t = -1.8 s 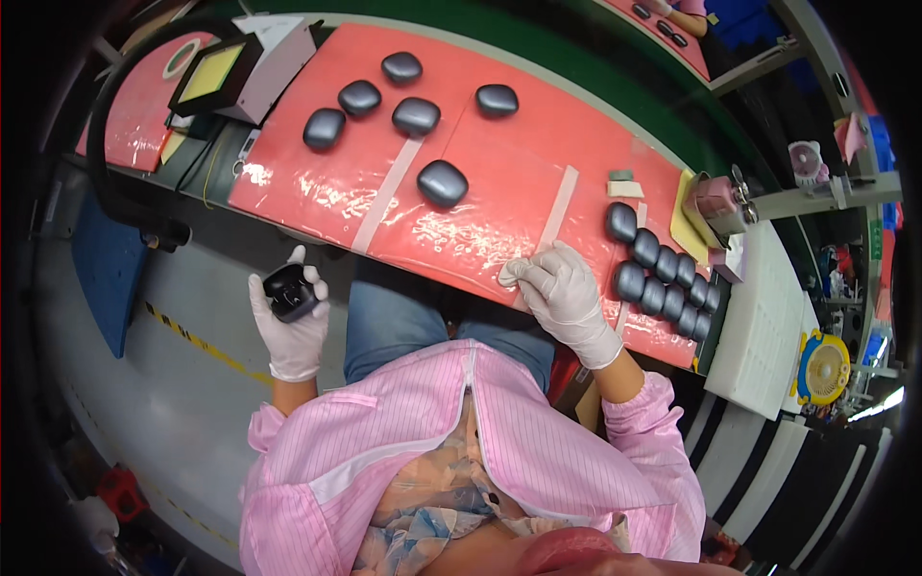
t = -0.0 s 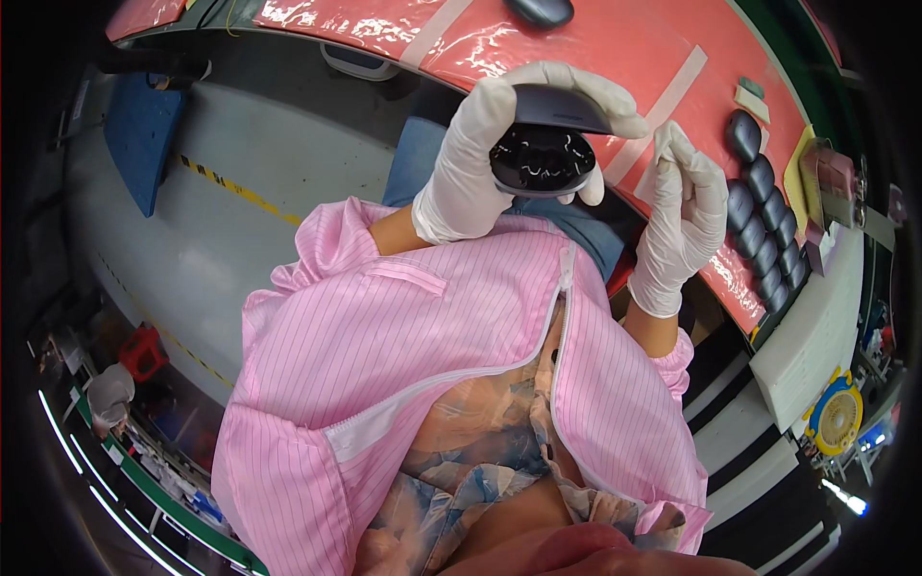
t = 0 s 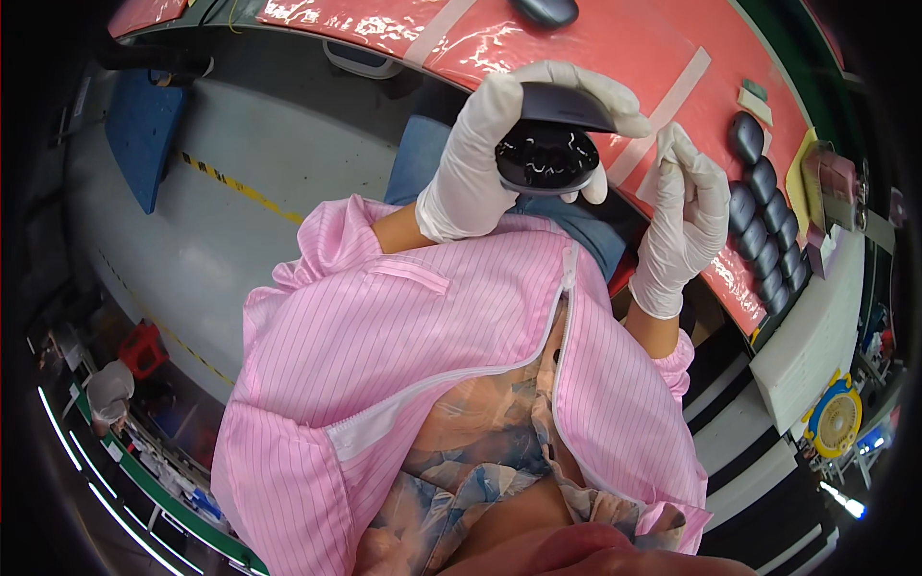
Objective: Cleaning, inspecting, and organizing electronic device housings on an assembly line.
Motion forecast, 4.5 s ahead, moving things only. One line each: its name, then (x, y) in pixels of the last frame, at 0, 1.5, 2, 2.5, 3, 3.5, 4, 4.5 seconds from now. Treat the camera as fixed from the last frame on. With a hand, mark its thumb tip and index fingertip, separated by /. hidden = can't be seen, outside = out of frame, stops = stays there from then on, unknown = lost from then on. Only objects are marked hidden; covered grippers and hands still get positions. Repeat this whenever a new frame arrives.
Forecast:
dark grey earbud case with hinged lid: (549, 140) (516, 97) (537, 110) (532, 106) (548, 128) (602, 170) (700, 198) (600, 111)
white wiping cloth: (668, 141) (567, 138) (574, 112) (650, 58) (659, 71) (659, 71) (659, 71) (634, 77)
left hand: (478, 54)/(618, 96) (449, 40)/(546, 61) (497, 41)/(562, 85) (519, 77)/(574, 90) (518, 79)/(597, 106) (602, 224)/(625, 103) (679, 250)/(734, 182) (609, 144)/(618, 77)
right hand: (665, 163)/(680, 140) (589, 153)/(554, 127) (604, 117)/(592, 100) (609, 147)/(637, 76) (551, 178)/(624, 65) (609, 202)/(682, 154) (684, 223)/(730, 192) (650, 107)/(639, 77)

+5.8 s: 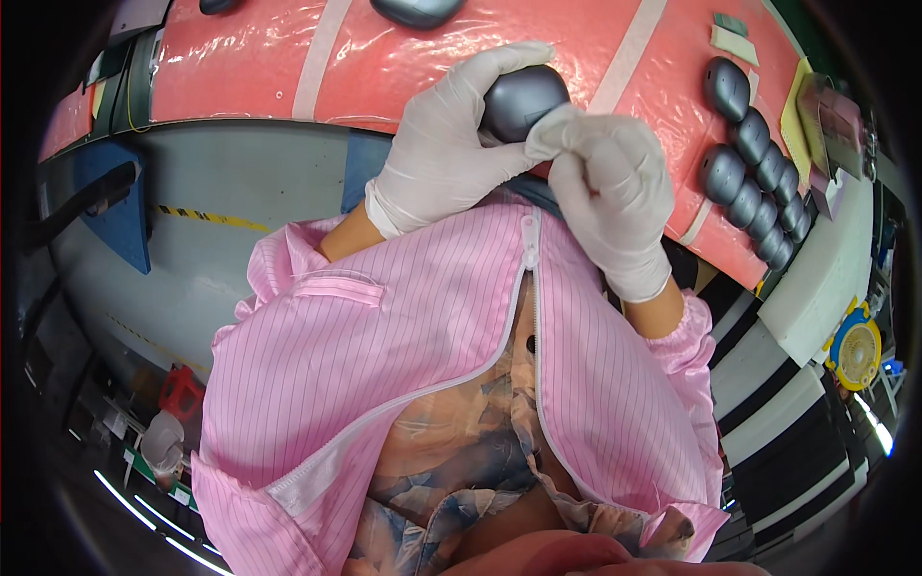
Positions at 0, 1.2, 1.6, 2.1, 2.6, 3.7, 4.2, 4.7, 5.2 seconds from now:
dark grey earbud case with hinged lid: (524, 102) (521, 97) (526, 98) (522, 97) (529, 97) (519, 95) (538, 138) (557, 185) (609, 224)
white wiping cloth: (552, 132) (545, 109) (598, 94) (544, 123) (547, 132) (585, 42) (624, 53) (613, 42) (613, 42)
left hand: (537, 147)/(535, 58) (544, 143)/(538, 52) (541, 147)/(542, 50) (544, 138)/(539, 51) (550, 138)/(545, 51) (545, 148)/(537, 44) (573, 201)/(563, 61) (578, 250)/(582, 114) (619, 279)/(648, 161)
right hand: (571, 140)/(561, 128) (573, 132)/(565, 118) (600, 123)/(594, 105) (563, 134)/(558, 121) (573, 142)/(565, 130) (600, 72)/(600, 43) (554, 186)/(602, 82) (690, 171)/(665, 110) (662, 234)/(680, 174)

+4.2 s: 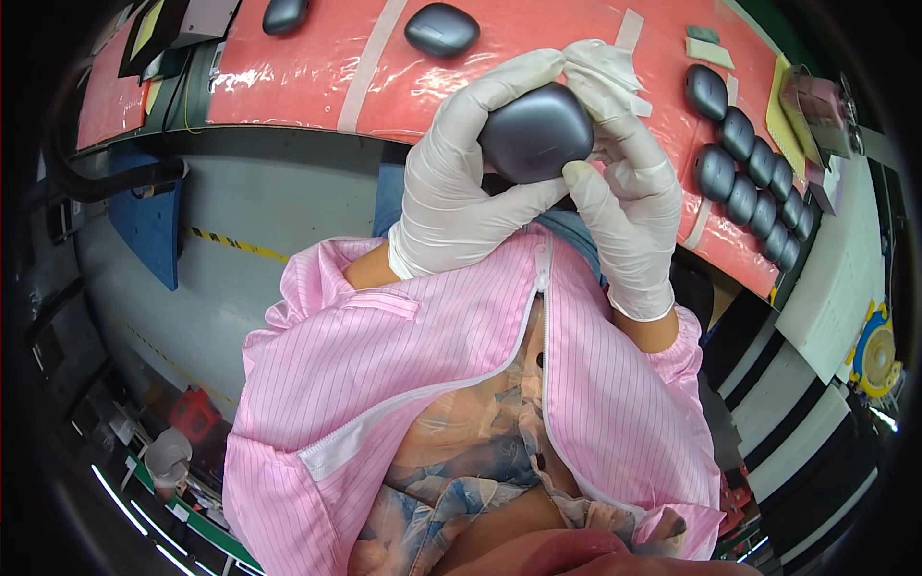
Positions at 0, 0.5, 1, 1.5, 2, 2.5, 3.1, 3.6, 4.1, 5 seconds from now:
dark grey earbud case with hinged lid: (536, 132) (555, 173) (604, 205) (653, 169) (668, 128) (612, 126) (612, 124) (611, 122) (629, 120) (641, 134)
black tweezers: hidden hidden hidden hidden (839, 168) (835, 206) (822, 202) (818, 197) (835, 215) (750, 255)
left hand: (572, 189)/(546, 68) (580, 233)/(570, 112) (621, 261)/(628, 146) (654, 224)/(681, 115) (666, 180)/(689, 87) (625, 170)/(628, 86) unknown
right hand: (553, 172)/(580, 84) (667, 152)/(641, 107) (657, 219)/(666, 165) (820, 175)/(832, 165) (859, 199)/(854, 188) (828, 189)/(822, 187) (824, 192)/(817, 188) (819, 187)/(814, 184) (836, 206)/(832, 199) (742, 246)/(771, 239)

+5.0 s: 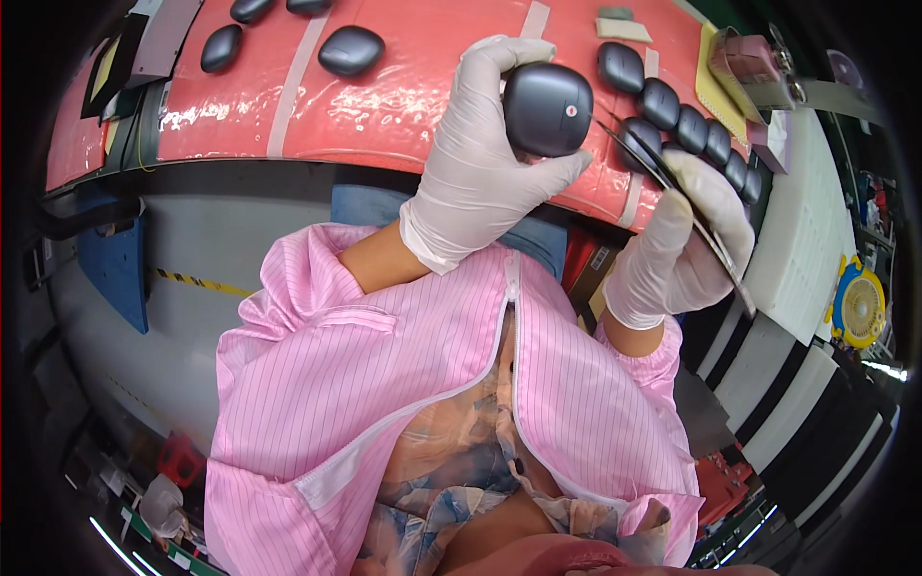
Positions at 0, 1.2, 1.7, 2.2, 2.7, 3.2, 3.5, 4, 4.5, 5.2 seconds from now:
black tweezers: (677, 202) (735, 95) hidden hidden hidden hidden hidden hidden hidden hidden
grey earbud case: (621, 66) (621, 66) (621, 66) (621, 66) (621, 66) (621, 66) (611, 63) (643, 107) (609, 126) (583, 123)
grey earbud case: (658, 102) (658, 102) (658, 102) (658, 102) (658, 102) (658, 102) (658, 102) (652, 109) (646, 115) (631, 109)
grey earbud case: (638, 143) (638, 143) (638, 143) (638, 143) (638, 143) (638, 143) (614, 144) (627, 179) (638, 198) (648, 192)
grey earbud case: (678, 164) (678, 164) (678, 164) (678, 164) (678, 164) (678, 164) (678, 164) (659, 164) (669, 171) (679, 171)
right hand: (666, 194)/(699, 181) (764, 108)/(757, 106) (748, 116)/(746, 116) (778, 117)/(768, 98) (516, 117)/(503, 93) (658, 165)/(681, 147) (599, 166)/(640, 133) (619, 179)/(646, 159) (619, 202)/(640, 180) (616, 196)/(642, 176)

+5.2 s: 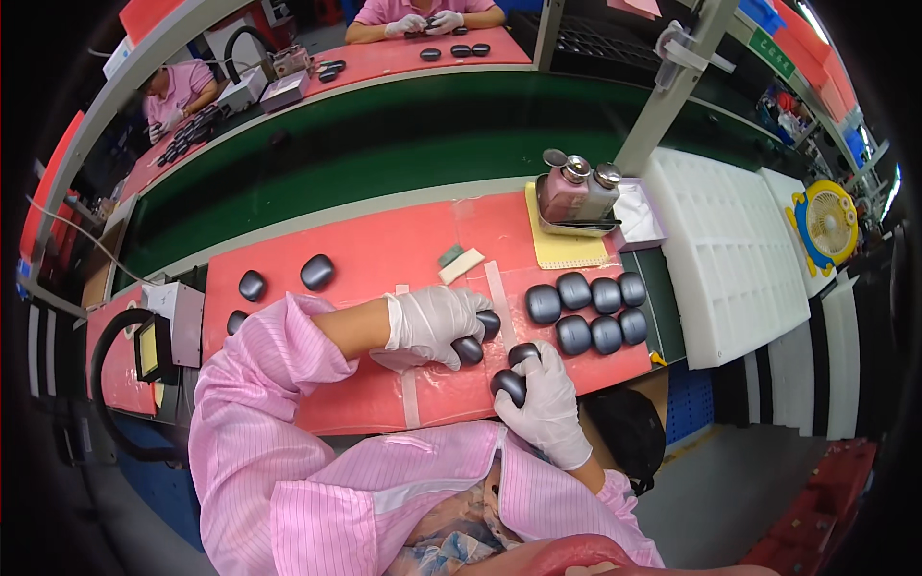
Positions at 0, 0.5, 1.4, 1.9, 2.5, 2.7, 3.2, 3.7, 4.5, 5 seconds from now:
grey earbud case: (467, 350) (464, 349) (677, 175) stops
grey earbud case: (487, 324) (483, 326) (700, 166) (696, 176) (692, 186) stops
grey earbud case: (509, 386) (507, 385) (681, 366) (720, 174) hidden hidden hidden (702, 184) stops
grey earbud case: (524, 356) (522, 354) (691, 337) (735, 173) hidden hidden hidden (711, 181) stops
grey earbud case: (543, 304) (543, 304) (543, 304) (543, 304) (543, 304) (542, 290) (513, 308) (563, 293) (563, 317) (599, 322)
grey earbud case: (573, 291) (573, 291) (573, 291) (573, 291) (573, 291) (573, 291) (573, 291) (573, 291) (572, 291) (606, 293)
grey earbud case: (573, 334) (573, 334) (573, 334) (573, 334) (573, 334) (573, 334) (573, 334) (523, 369) (734, 177) (727, 185)
grey earbud case: (605, 334) (605, 334) (605, 334) (605, 334) (605, 334) (605, 334) (587, 336) (549, 343) (754, 175) (739, 183)
left hand: (453, 360)/(474, 339) (448, 365)/(471, 343) (666, 171)/(679, 167) (660, 198)/(669, 195) (490, 348)/(523, 318) (532, 333)/(561, 308) (498, 314)/(520, 291) (548, 311)/(562, 283) (531, 341)/(559, 306) (569, 344)/(593, 313)
right hand: (507, 391)/(520, 365) (507, 388)/(520, 361) (681, 371)/(692, 352) (720, 175)/(726, 173) (696, 291)/(709, 254) (685, 305)/(696, 277) (585, 345)/(599, 317) (518, 374)/(537, 346) (728, 176)/(741, 173) (619, 294)/(606, 275)

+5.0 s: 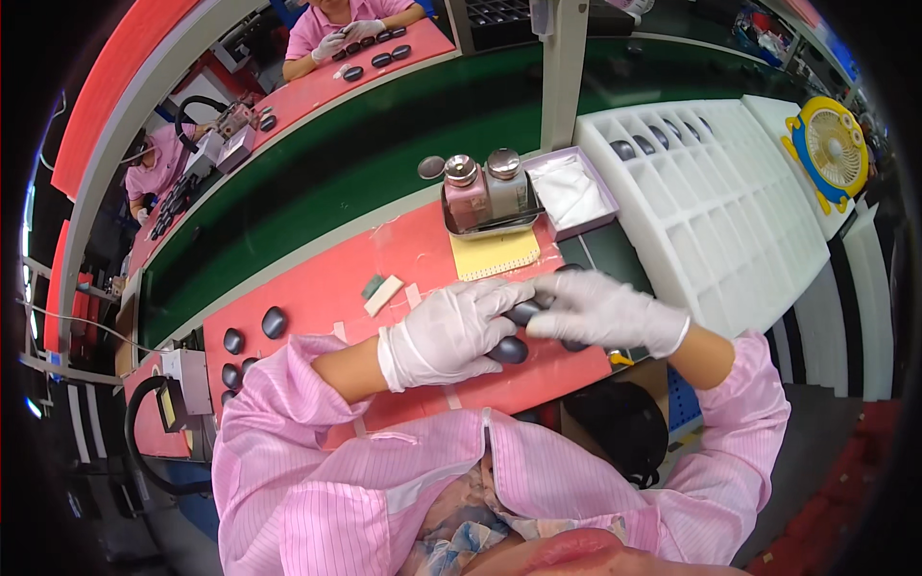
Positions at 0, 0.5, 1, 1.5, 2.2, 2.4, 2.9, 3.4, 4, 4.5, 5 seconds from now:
white wiping cloth: (351, 372) (351, 372) (351, 372) (351, 372) (351, 372) (351, 372) (351, 372) (351, 372) (351, 372) (351, 372) (350, 331)
grey earbud case: (506, 348) (546, 420) (728, 139) (726, 136) (723, 133) (723, 133) (723, 133) hidden hidden hidden hidden
grey earbud case: (524, 310) (534, 365) (746, 133) hidden hidden hidden hidden hidden hidden hidden hidden
grey earbud case: (542, 297) (542, 297) (542, 297) (542, 297) (533, 328) (572, 334) (771, 137) hidden hidden hidden hidden
grey earbud case: (573, 341) (573, 341) (573, 341) (573, 341) (561, 358) (585, 357) (777, 145) hidden hidden hidden hidden
left hand: (494, 367)/(514, 332) (537, 388)/(535, 316) (527, 343)/(533, 269) (528, 325)/(540, 274) (530, 352)/(541, 307) (568, 360)/(575, 294) (571, 338)/(583, 301) (575, 340)/(587, 306) (530, 368)/(548, 325) (289, 402)/(278, 387) (305, 404)/(293, 386)
right hand: (546, 306)/(540, 281) (538, 424)/(532, 387) (727, 142)/(738, 141) (736, 117)/(743, 111) (556, 373)/(568, 333) (588, 367)/(585, 327) (766, 139)/(782, 139) (756, 125)/(762, 125) (656, 240)/(668, 196) (366, 376)/(350, 361) (361, 346)/(357, 330)

